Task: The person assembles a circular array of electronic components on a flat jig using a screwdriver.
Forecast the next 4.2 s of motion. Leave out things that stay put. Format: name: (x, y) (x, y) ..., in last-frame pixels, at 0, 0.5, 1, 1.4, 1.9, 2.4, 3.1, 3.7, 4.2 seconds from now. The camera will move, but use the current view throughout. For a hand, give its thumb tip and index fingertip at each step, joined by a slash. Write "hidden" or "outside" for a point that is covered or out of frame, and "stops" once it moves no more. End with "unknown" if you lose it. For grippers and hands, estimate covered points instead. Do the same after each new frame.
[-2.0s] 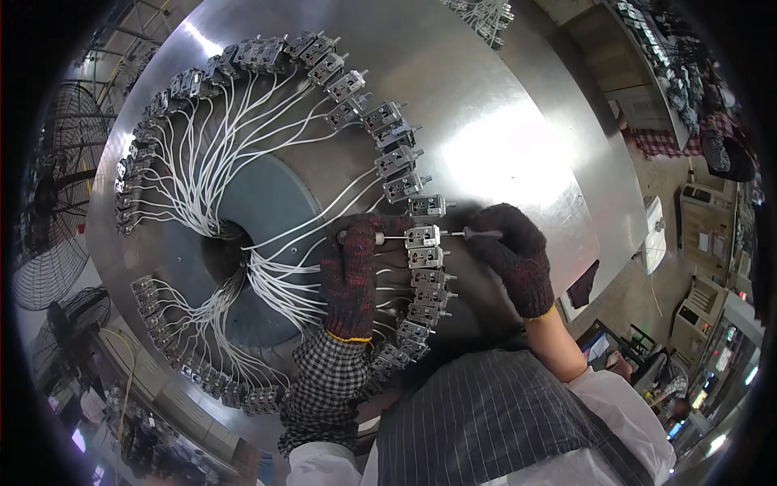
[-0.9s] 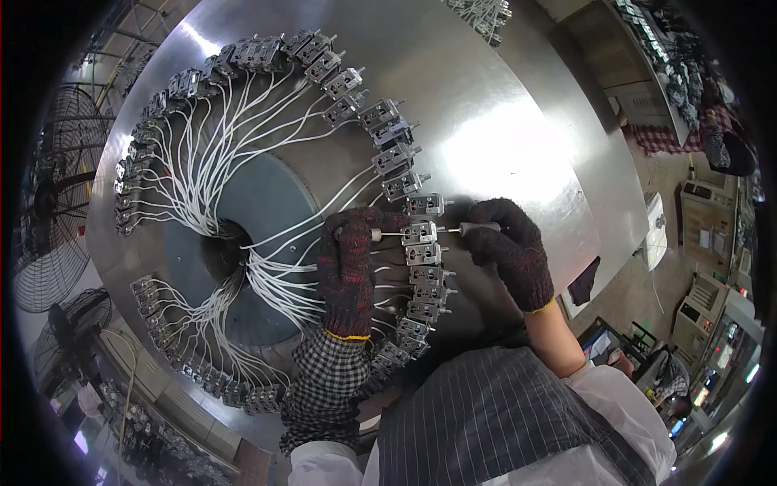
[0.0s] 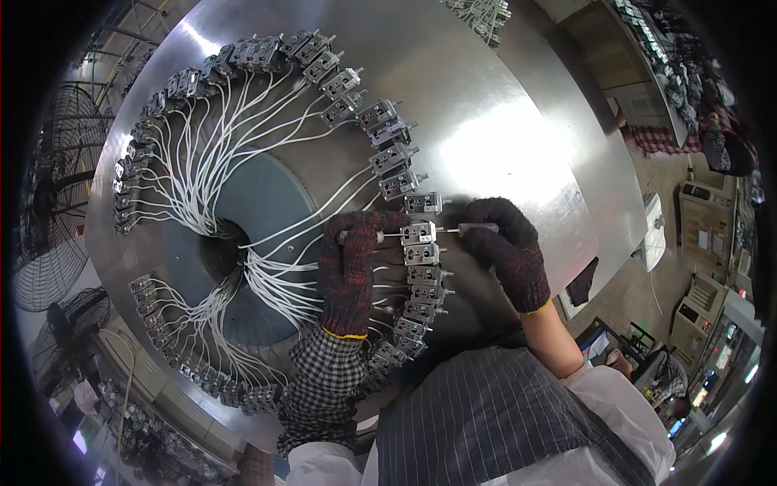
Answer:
gray-handled screwdriver: (475, 228) (475, 229) (473, 229) (482, 246) (479, 254) stops
screwdriver with white collar: (378, 236) (375, 233) (371, 234) (375, 263) (385, 266) stops
left hand: (361, 230)/(372, 225) (356, 230)/(366, 215) (349, 227)/(362, 220) (351, 261)/(361, 245) (364, 260)/(382, 249) (370, 258)/(379, 245) (379, 259)/(389, 249) stops
right hand: (472, 234)/(470, 217) (473, 235)/(474, 219) (469, 243)/(472, 217) (486, 255)/(483, 236) (479, 261)/(475, 241) (477, 263)/(477, 241) (481, 264)/(480, 246) (482, 262)/(480, 243) (481, 262)/(478, 249)

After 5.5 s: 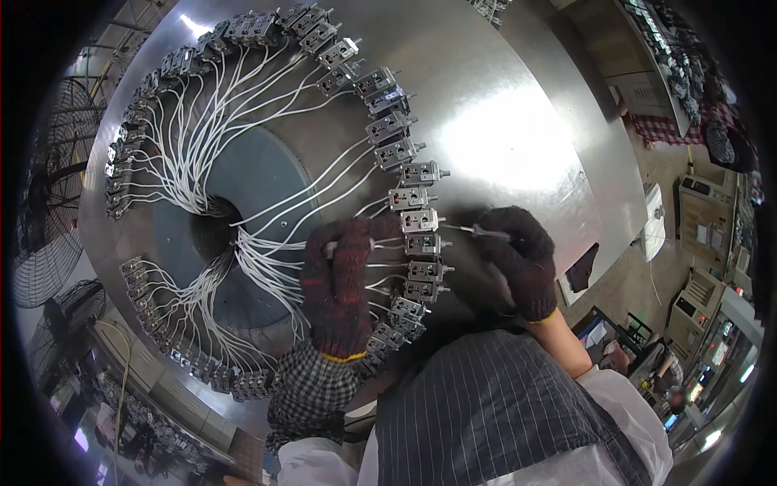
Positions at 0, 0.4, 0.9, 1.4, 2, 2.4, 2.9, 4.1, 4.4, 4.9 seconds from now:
gray-handled screwdriver: (486, 232) (482, 254) stops
screwdriver with white collar: (368, 245) (382, 253) (390, 252) (389, 250) (395, 253) (396, 252) (395, 253) (390, 251) (393, 251) (390, 260)
left hand: (346, 248)/(356, 230) (363, 243)/(377, 236) (373, 241)/(393, 237) (372, 242)/(382, 228) (386, 245)/(396, 237) (386, 244)/(396, 237) (381, 245)/(394, 236) (375, 239)/(387, 231) (380, 238)/(390, 231) (376, 250)/(387, 237)
right hand: (486, 255)/(485, 235) (484, 264)/(484, 245) (484, 273)/(488, 251) (488, 271)/(489, 250) (492, 267)/(492, 248) (492, 271)/(492, 251) (490, 271)/(493, 254) (488, 268)/(492, 253) (484, 270)/(489, 254) (482, 272)/(487, 253)

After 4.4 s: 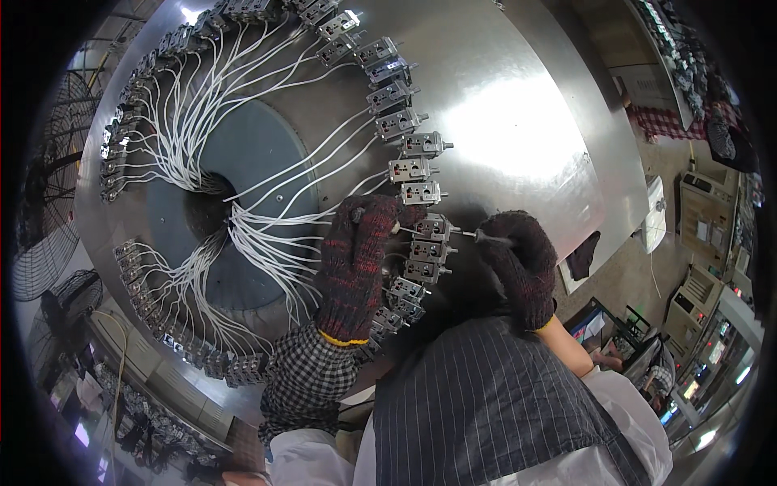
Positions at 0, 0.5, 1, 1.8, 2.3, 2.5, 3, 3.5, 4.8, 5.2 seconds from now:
gray-handled screwdriver: (488, 238) (487, 237) (497, 249) stops
screwdriver with white collar: (393, 226) (390, 235) (390, 253) (402, 250) stops
left hand: (380, 211)/(390, 205) (376, 224)/(387, 212) (366, 250)/(380, 234) (393, 243)/(403, 231) (387, 239)/(402, 230) (389, 238)/(404, 229) (391, 237)/(404, 228) (393, 244)/(404, 228) (399, 245)/(410, 234) (397, 244)/(405, 231)
right hand: (488, 249)/(493, 233) (485, 252)/(491, 232) (500, 267)/(503, 249) (503, 260)/(500, 245) (502, 263)/(499, 249) (498, 268)/(501, 251) stops

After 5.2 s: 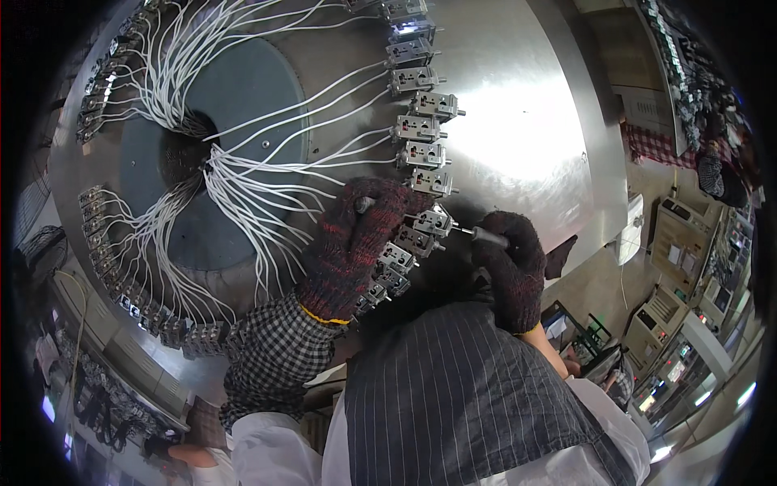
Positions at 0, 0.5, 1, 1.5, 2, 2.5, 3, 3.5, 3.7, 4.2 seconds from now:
gray-handled screwdriver: (486, 236) (488, 239) (485, 239) (479, 235) (466, 226) (436, 224) (425, 150) (412, 83) (427, 88) (438, 105)
screwdriver with white collar: (392, 211) (392, 215) (390, 209) (385, 208) (375, 204) (148, 180) (179, 228) (327, 151) (351, 127) (368, 142)
round jig with ring of wired components: (210, 146) (210, 146) (210, 146) (210, 146) (210, 146) (218, 142) (208, 178) (225, 203) (214, 203) (214, 203)
metal component with white lead: (435, 221) (435, 223) (432, 222) (431, 219) (423, 211) (408, 213) (399, 174) (391, 137) (388, 123) (403, 141)
left hand: (395, 206)/(402, 194) (406, 211)/(413, 199) (391, 202)/(399, 192) (385, 197)/(396, 192) (368, 189)/(383, 183) (157, 186)/(149, 175) (188, 232)/(182, 231) (317, 160)/(328, 138) (339, 129)/(355, 112) (357, 135)/(375, 122)
right hand: (485, 247)/(489, 229) (484, 250)/(490, 232) (479, 250)/(488, 232) (477, 248)/(484, 231) (469, 240)/(471, 226) (427, 230)/(422, 208) (408, 130)/(393, 104) (387, 112)/(409, 87) (391, 110)/(399, 107) (431, 116)/(435, 96)

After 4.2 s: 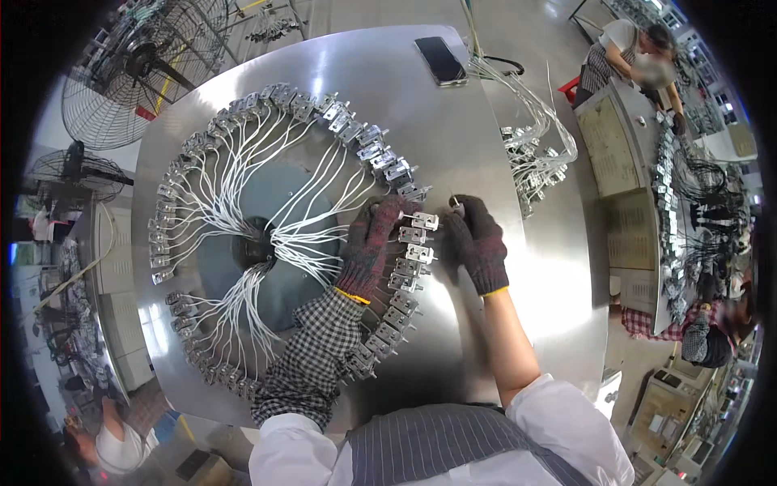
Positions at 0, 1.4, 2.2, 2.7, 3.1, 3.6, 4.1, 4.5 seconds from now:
gray-handled screwdriver: (459, 208) (471, 239) (474, 235) (474, 234) (474, 231) (473, 232) (476, 228) (477, 227)
screwdriver with white collar: (397, 215) (397, 213) (399, 207) (400, 205) (402, 202) stops
left hand: (390, 203)/(407, 203) (388, 200)/(396, 200) (390, 192)/(397, 194) (398, 193)/(403, 196) (398, 189)/(404, 191) (400, 186)/(406, 189) (393, 188)/(400, 190) (388, 186)/(399, 188)
right hand: (452, 215)/(458, 202) (470, 241)/(470, 237) (474, 233)/(476, 224) (471, 233)/(469, 231) (475, 231)/(473, 228) (471, 234)/(472, 231) (473, 228)/(476, 227) (475, 230)/(479, 222)

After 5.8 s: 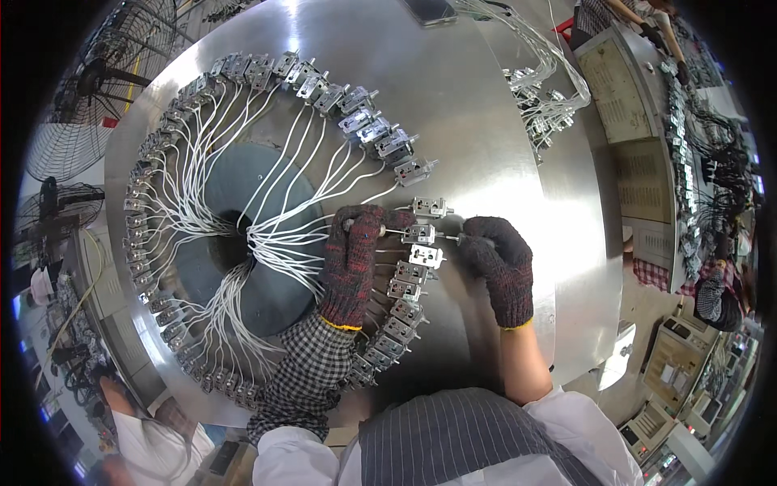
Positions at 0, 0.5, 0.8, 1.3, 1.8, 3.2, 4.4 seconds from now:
screwdriver with white collar: (380, 230) (384, 230) (387, 228) (388, 229) (382, 224) (383, 223) (396, 233)
metal component with white lead: (419, 233) (420, 235) (422, 233) (421, 231) (422, 231) (420, 221) (420, 208)
left hand: (368, 219)/(376, 215) (377, 219)/(390, 216) (377, 218)/(389, 214) (383, 217)/(394, 215) (368, 213)/(382, 208) (371, 211)/(384, 205) (390, 223)/(397, 213)
right hand: (471, 240)/(470, 229) (472, 243)/(469, 230) (473, 242)/(469, 232) (475, 238)/(474, 229) (471, 243)/(476, 229) (472, 235)/(475, 220) (474, 260)/(471, 253)

